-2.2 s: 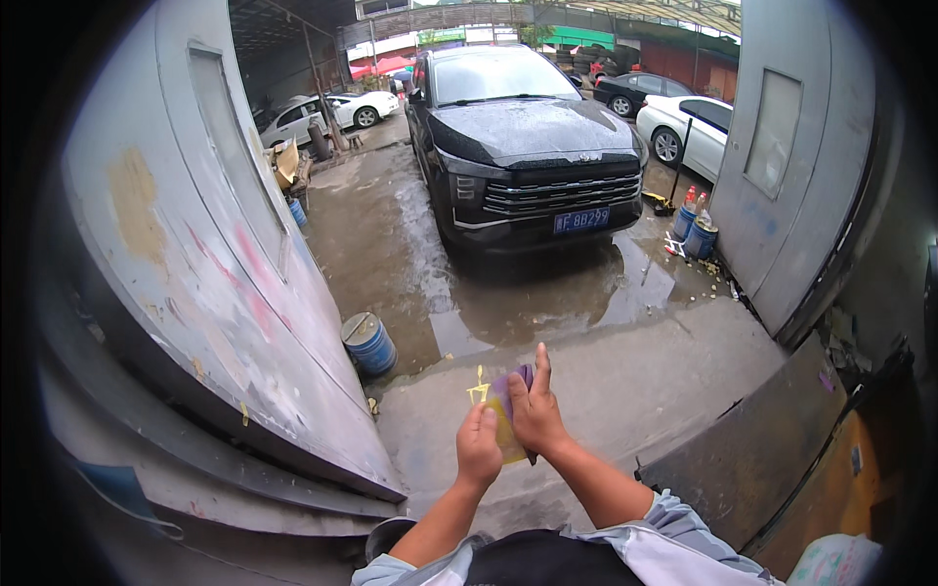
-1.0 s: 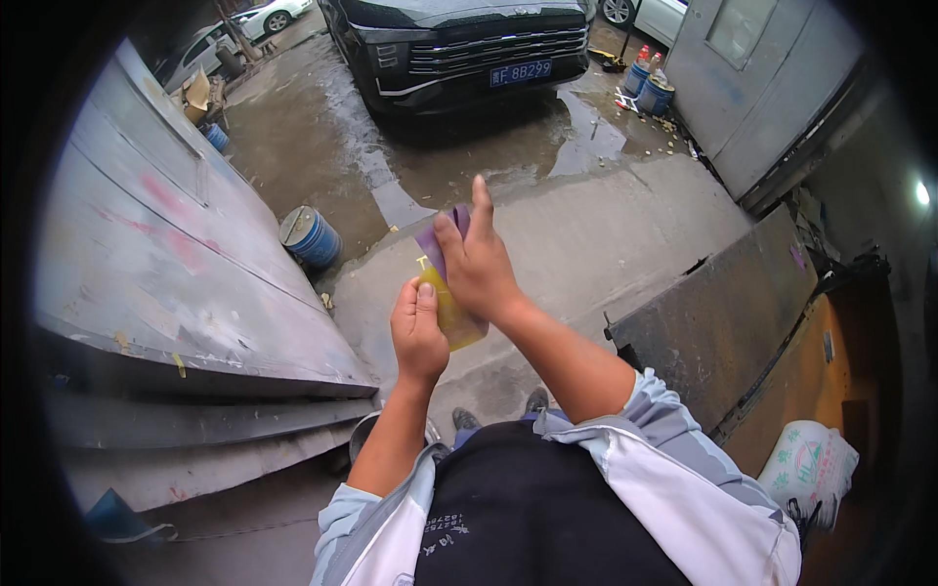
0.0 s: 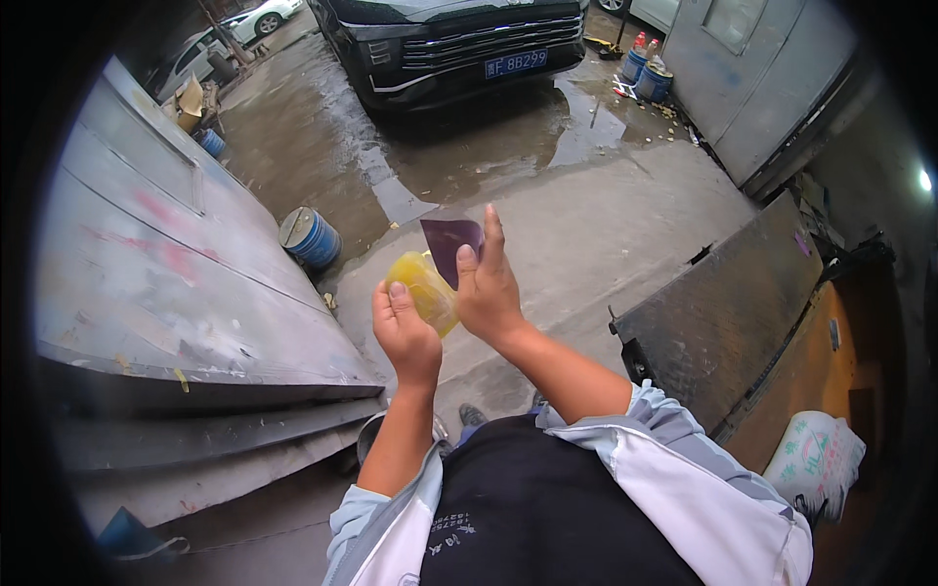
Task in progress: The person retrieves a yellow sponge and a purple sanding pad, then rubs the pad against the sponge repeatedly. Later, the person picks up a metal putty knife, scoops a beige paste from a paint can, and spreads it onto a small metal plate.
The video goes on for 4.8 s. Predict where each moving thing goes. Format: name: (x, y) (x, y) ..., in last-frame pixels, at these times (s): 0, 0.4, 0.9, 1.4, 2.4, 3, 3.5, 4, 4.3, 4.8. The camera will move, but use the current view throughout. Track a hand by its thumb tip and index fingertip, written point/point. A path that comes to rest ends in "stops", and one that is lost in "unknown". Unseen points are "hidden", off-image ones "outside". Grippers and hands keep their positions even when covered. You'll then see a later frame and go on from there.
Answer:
yellow plastic spreader (sponge): (424, 294) (414, 303) (438, 327) (422, 338) (433, 351) (428, 364) (435, 365) (447, 388) (440, 385) (433, 380)
purple sanding pad: (453, 253) (494, 265) (457, 308) (458, 323) (465, 323) (449, 336) (478, 284) (441, 308) (436, 308) (468, 310)
left hand: (394, 285)/(406, 273) (387, 280)/(397, 273) (438, 302)/(433, 305) (426, 318)/(420, 317) (435, 333)/(428, 330) (428, 332)/(428, 327) (427, 333)/(436, 330) (442, 349)/(458, 357) (445, 356)/(467, 367) (426, 341)/(466, 361)
right hand: (464, 250)/(498, 206) (504, 264)/(527, 202) (483, 321)/(457, 273) (474, 334)/(441, 296) (486, 337)/(450, 288) (471, 355)/(436, 307) (489, 309)/(488, 255) (454, 320)/(436, 279) (452, 317)/(434, 273) (482, 334)/(462, 281)

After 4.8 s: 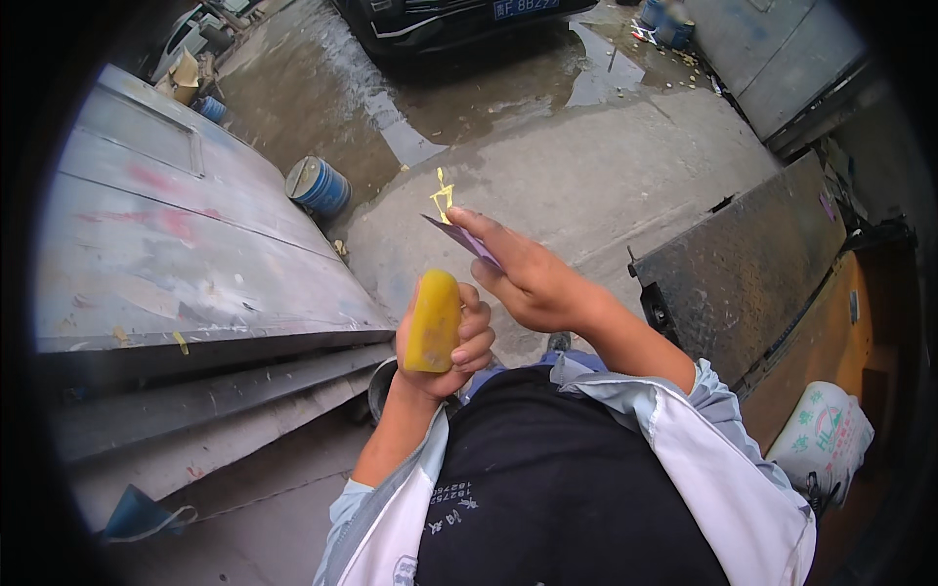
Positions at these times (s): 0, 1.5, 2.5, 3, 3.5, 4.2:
yellow plastic spreader (sponge): (432, 322) (416, 296) (446, 333) (402, 318) (419, 308) (407, 298)
purple sanding pad: (467, 243) (517, 282) (471, 279) (520, 290) (532, 286) (474, 283)
left hand: (425, 280)/(467, 300) (423, 298)/(407, 293) (442, 317)/(442, 309) (380, 304)/(375, 272) (411, 313)/(398, 290) (426, 318)/(426, 308)
right hand: (484, 269)/(460, 211) (522, 287)/(488, 214) (439, 298)/(449, 223) (492, 289)/(498, 233) (499, 280)/(509, 222) (438, 295)/(463, 214)

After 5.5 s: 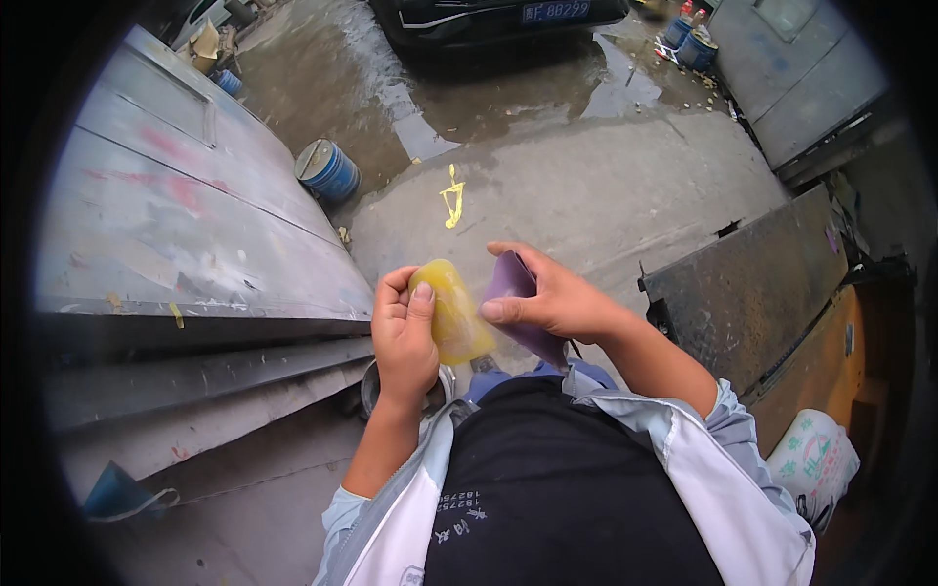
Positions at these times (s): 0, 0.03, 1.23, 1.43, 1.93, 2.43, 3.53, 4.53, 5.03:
yellow plastic spreader (sponge): (451, 312) (452, 311) (439, 268) (439, 284) (430, 283) (428, 277) (476, 310) (455, 283) (433, 297)
purple sanding pad: (517, 303) (516, 297) (516, 289) (519, 282) (504, 302) (502, 292) (482, 220) (497, 178) (555, 239)
left hand: (426, 287)/(427, 270) (424, 284)/(426, 267) (407, 245)/(411, 234) (442, 269)/(453, 254) (432, 273)/(434, 255) (432, 266)/(433, 246) (485, 301)/(495, 281) (451, 278)/(454, 257) (430, 292)/(429, 277)
right hand: (482, 304)/(492, 243) (483, 303)/(493, 243) (486, 289)/(518, 219) (490, 273)/(518, 218) (469, 297)/(505, 231) (470, 279)/(506, 220) (465, 240)/(526, 146) (476, 190)/(549, 119) (528, 231)/(574, 166)

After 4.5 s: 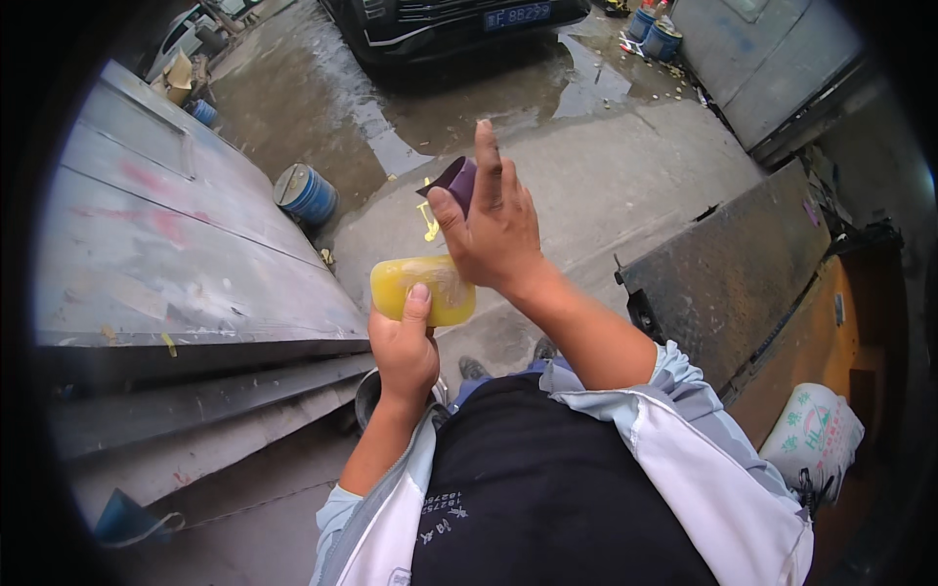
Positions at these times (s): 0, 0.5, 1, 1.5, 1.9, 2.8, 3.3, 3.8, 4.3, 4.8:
yellow plastic spreader (sponge): (424, 292) (403, 306) (404, 322) (433, 318) (402, 291) (414, 309) (418, 302) (403, 285) (411, 287) (394, 286)
purple sanding pad: (453, 188) (518, 241) (504, 287) (473, 291) (505, 290) (467, 319) (459, 256) (462, 305) (453, 248) (453, 304)
left hand: (419, 287)/(421, 267) (399, 302)/(398, 288) (389, 287)/(412, 281) (411, 306)/(451, 289) (380, 296)/(399, 276) (391, 292)/(410, 273) (391, 281)/(412, 262) (376, 264)/(398, 248) (382, 262)/(405, 245) (369, 260)/(389, 242)
right hand: (435, 201)/(498, 126) (489, 235)/(532, 168) (479, 320)/(489, 201) (462, 299)/(468, 226) (481, 276)/(485, 228) (437, 311)/(463, 243) (427, 247)/(461, 189) (435, 314)/(466, 233) (420, 246)/(463, 175) (424, 310)/(462, 217)

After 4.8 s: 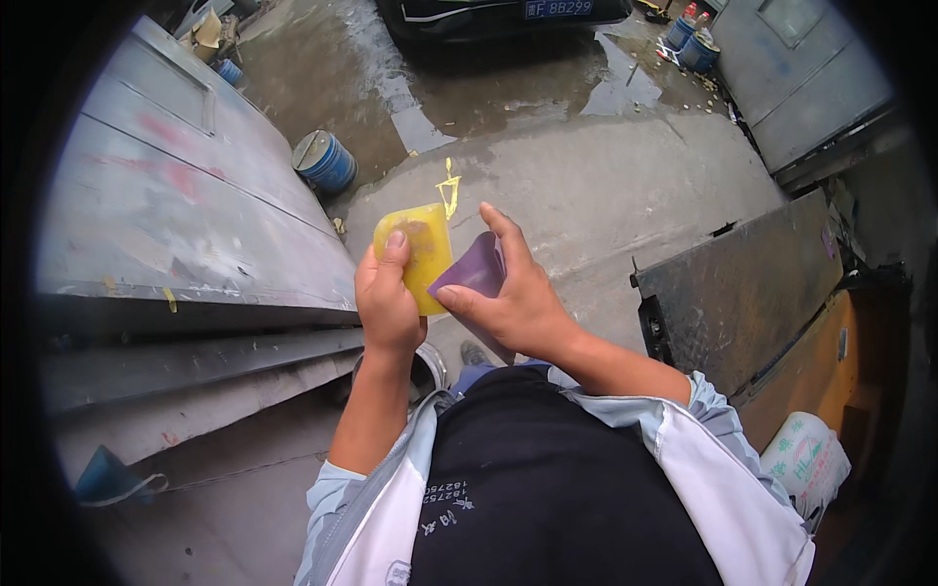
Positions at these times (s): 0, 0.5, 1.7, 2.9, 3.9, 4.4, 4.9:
yellow plastic spreader (sponge): (416, 259) (424, 267) (433, 272) (412, 272) (428, 307) (449, 326) (425, 319)
purple sanding pad: (476, 286) (475, 234) (499, 202) (438, 210) (481, 268) (463, 258) (489, 290)
left hand: (394, 230)/(416, 214) (401, 240)/(423, 225) (409, 244)/(435, 234) (395, 261)/(414, 240) (435, 300)/(446, 276) (446, 315)/(460, 293) (429, 307)/(442, 289)
right hand: (446, 288)/(495, 198) (438, 236)/(490, 161) (462, 191)/(526, 136) (424, 216)/(479, 157) (448, 284)/(467, 196) (434, 285)/(455, 182) (459, 316)/(469, 223)

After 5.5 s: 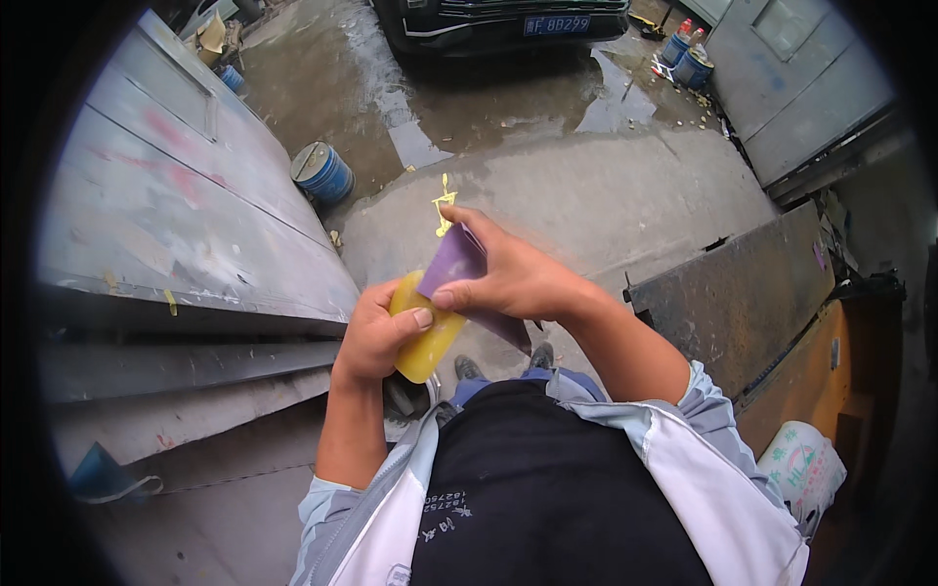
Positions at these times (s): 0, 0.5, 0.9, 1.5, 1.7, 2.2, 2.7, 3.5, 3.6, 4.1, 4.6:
yellow plastic spreader (sponge): (427, 327) (461, 333) (445, 332) (449, 337) (451, 334) (407, 315) (428, 316) (448, 286) (452, 289) (462, 314) (435, 296)
purple sanding pad: (465, 277) (436, 230) (523, 235) (511, 298) (477, 273) (531, 261) (491, 232) (522, 245) (520, 249) (504, 243) (499, 289)
left hand: (425, 314)/(441, 292) (470, 314)/(473, 304) (448, 328)/(454, 309) (455, 328)/(466, 312) (453, 320)/(467, 306) (402, 308)/(416, 292) (430, 317)/(434, 294) (441, 296)/(461, 268) (442, 295)/(459, 270) (452, 315)/(434, 258) (420, 292)/(403, 246)
right hand: (439, 305)/(452, 214) (441, 244)/(466, 163) (520, 208)/(549, 172) (484, 315)/(481, 247) (456, 298)/(456, 224) (497, 260)/(521, 200) (489, 233)/(516, 182) (489, 273)/(548, 186) (494, 261)/(540, 190) (477, 265)/(522, 182) (475, 321)/(503, 224)

